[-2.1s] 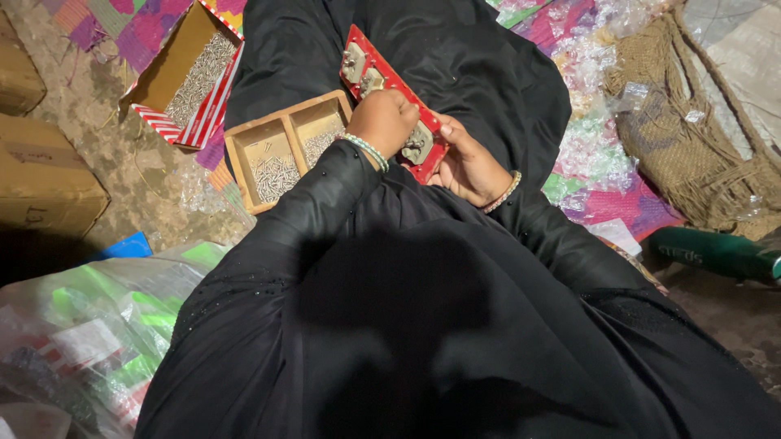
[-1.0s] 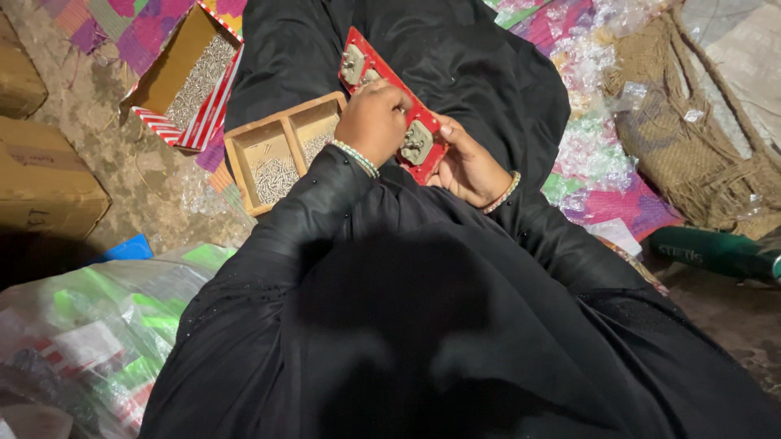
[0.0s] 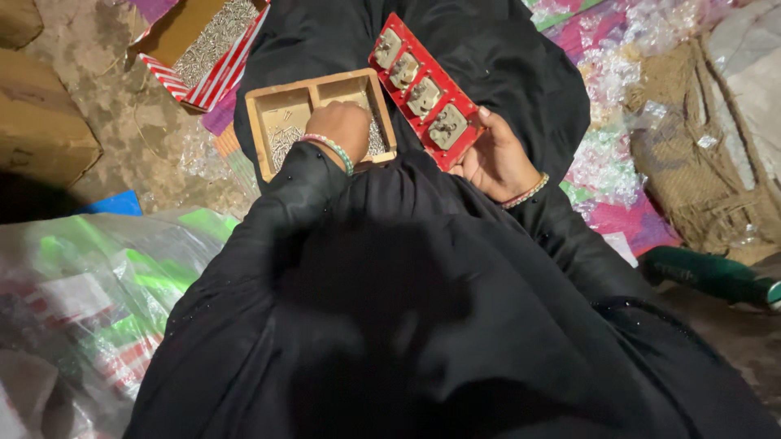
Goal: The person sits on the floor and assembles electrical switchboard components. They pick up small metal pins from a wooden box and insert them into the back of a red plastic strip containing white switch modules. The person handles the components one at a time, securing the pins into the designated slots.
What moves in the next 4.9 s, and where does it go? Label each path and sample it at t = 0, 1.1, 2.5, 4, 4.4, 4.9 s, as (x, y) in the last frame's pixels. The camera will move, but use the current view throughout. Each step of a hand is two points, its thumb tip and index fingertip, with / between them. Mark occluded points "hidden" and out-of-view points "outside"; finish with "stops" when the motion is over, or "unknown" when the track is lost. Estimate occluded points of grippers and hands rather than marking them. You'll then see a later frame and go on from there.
left hand: (356, 133)/(358, 129) (360, 122)/(358, 121) (449, 101)/(444, 101) (448, 105)/(443, 105) stops
right hand: (486, 109)/(443, 110) (492, 109)/(449, 101) (484, 127)/(451, 104) stops

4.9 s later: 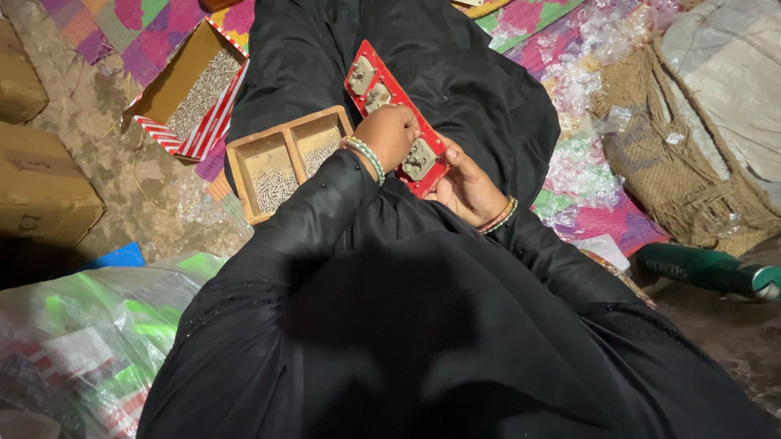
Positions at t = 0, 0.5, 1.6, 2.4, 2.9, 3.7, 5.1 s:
left hand: (418, 129)/(411, 130) (415, 126)/(409, 129) (413, 129)/(411, 130) (412, 129)/(411, 127) (427, 138)/(419, 131) (434, 141)/(420, 131) (430, 130)/(422, 129)

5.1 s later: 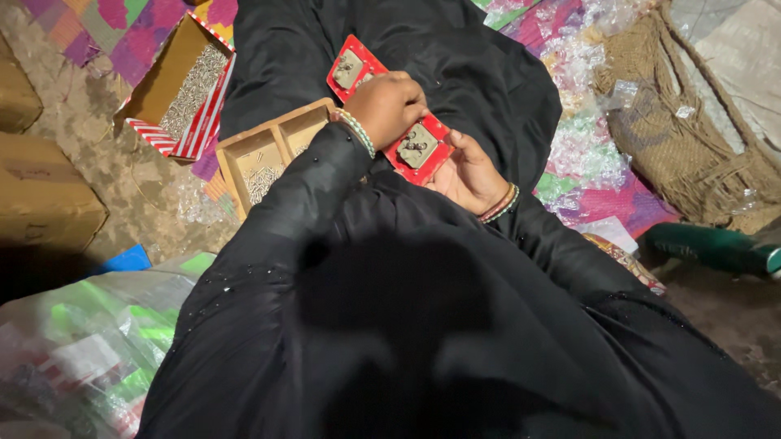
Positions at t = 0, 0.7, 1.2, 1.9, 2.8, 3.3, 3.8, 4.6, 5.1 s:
left hand: (425, 110)/(417, 109) (421, 120)/(417, 107) (419, 120)/(417, 121) (418, 120)/(418, 112) (411, 108)/(404, 105) (340, 110)/(337, 106) (332, 150)/(332, 146) (417, 122)/(412, 121) (417, 120)/(412, 119)
right hand: (452, 128)/(409, 125) (448, 135)/(413, 126) (449, 132)/(405, 129) (451, 134)/(410, 131) (461, 138)/(420, 134) (462, 139)/(426, 129) (458, 135)/(417, 130) stops

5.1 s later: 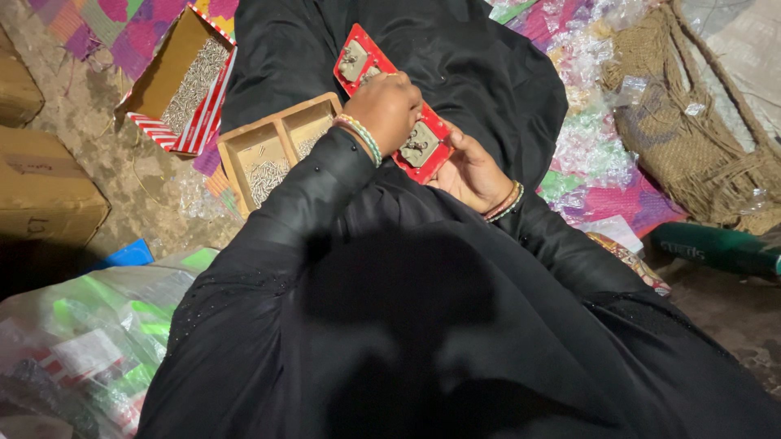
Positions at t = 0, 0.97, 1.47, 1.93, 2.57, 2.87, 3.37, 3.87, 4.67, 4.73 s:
red switchboard plate with white modules: (394, 104) (395, 107) (395, 106) (395, 107) (395, 103) (386, 105) (376, 112) (375, 114) (379, 115) (382, 114)
left hand: (417, 112)/(412, 110) (407, 116)/(413, 113) (407, 117)/(416, 114) (409, 121)/(418, 121) (319, 122)/(317, 121) (329, 160)/(321, 149) (325, 154)/(325, 153) stops
right hand: (455, 128)/(415, 121) (452, 130)/(414, 124) (454, 129)/(414, 123) (455, 129)/(414, 123) (466, 120)/(422, 120) (458, 117)/(419, 121) (447, 111)/(411, 120) (434, 109)/(400, 123) (425, 120)/(401, 118) (429, 125)/(405, 121)

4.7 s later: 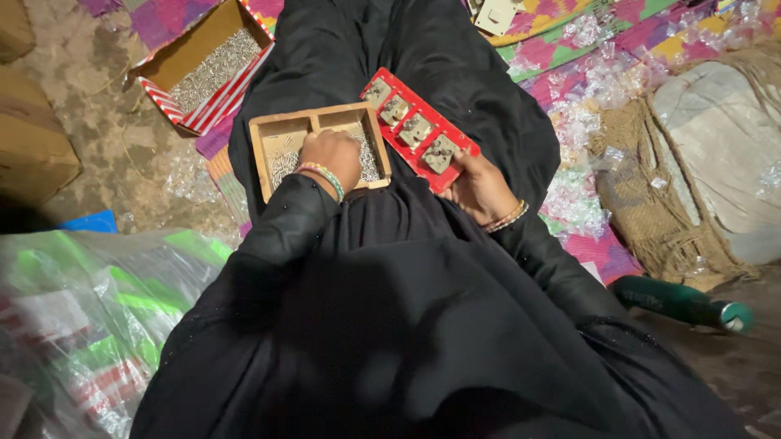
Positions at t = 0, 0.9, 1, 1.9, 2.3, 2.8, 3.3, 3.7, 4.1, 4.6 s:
red switchboard plate with white modules: (419, 130) (435, 107) (433, 109) (437, 112) stops
left hand: (351, 155)/(352, 155) (336, 156)/(337, 157) (335, 157)/(334, 157) (434, 147)/(430, 142) (433, 157)/(428, 150) (434, 158)/(436, 150) (434, 150)/(430, 150) (429, 150)/(428, 144) stops
right hand: (459, 148)/(436, 142) (471, 156)/(448, 137) (471, 159)/(447, 140) (477, 162)/(454, 143) (476, 164)/(454, 146) (477, 164)/(455, 146) (477, 164)/(449, 148) stops

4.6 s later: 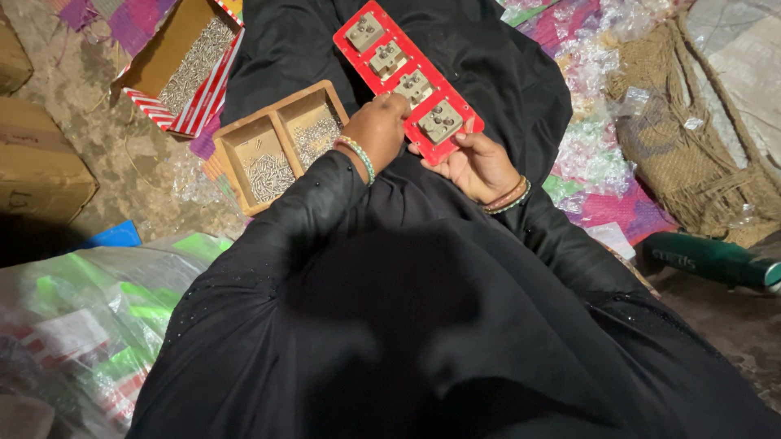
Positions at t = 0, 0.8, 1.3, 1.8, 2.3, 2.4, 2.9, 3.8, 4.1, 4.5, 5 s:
red switchboard plate with white modules: (408, 83) (409, 82) (407, 85) (405, 84) (396, 78) (391, 82) (362, 68) (320, 236) (318, 251) (301, 258) (255, 232)
left hand: (403, 117)/(404, 112) (410, 122)/(405, 111) (408, 121)/(404, 112) (410, 125)/(407, 117) (402, 117)/(400, 112) (399, 120)/(399, 115) (351, 149)/(347, 134) (292, 261)/(275, 201) (300, 274)/(304, 221) (289, 285)/(293, 230) (277, 242)/(233, 191)
right hand: (457, 134)/(427, 120) (459, 132)/(427, 118) (458, 134)/(428, 118) (457, 133)/(426, 119) (448, 128)/(417, 113) (447, 130)/(416, 115) (441, 136)/(416, 92) (384, 230)/(326, 227) (375, 244)/(305, 266) (368, 247)/(295, 272) (346, 216)/(304, 214)

